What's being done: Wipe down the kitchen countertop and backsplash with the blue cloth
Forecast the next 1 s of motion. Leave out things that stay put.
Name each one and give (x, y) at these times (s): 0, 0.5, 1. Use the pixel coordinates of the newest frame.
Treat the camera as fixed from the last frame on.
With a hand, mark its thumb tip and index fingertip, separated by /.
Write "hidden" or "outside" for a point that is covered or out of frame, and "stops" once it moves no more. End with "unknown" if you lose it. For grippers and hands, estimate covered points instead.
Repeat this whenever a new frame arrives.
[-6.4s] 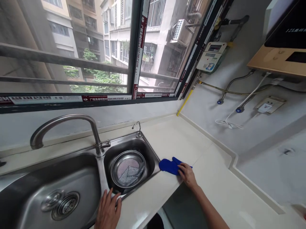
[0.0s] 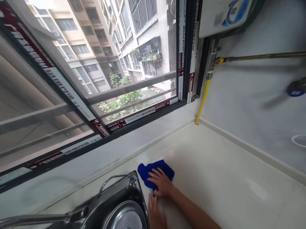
blue cloth: (156, 174) (188, 217) outside
left hand: (157, 211)/(153, 198) outside/(183, 218) outside
right hand: (155, 192)/(147, 180) outside/(174, 219) outside

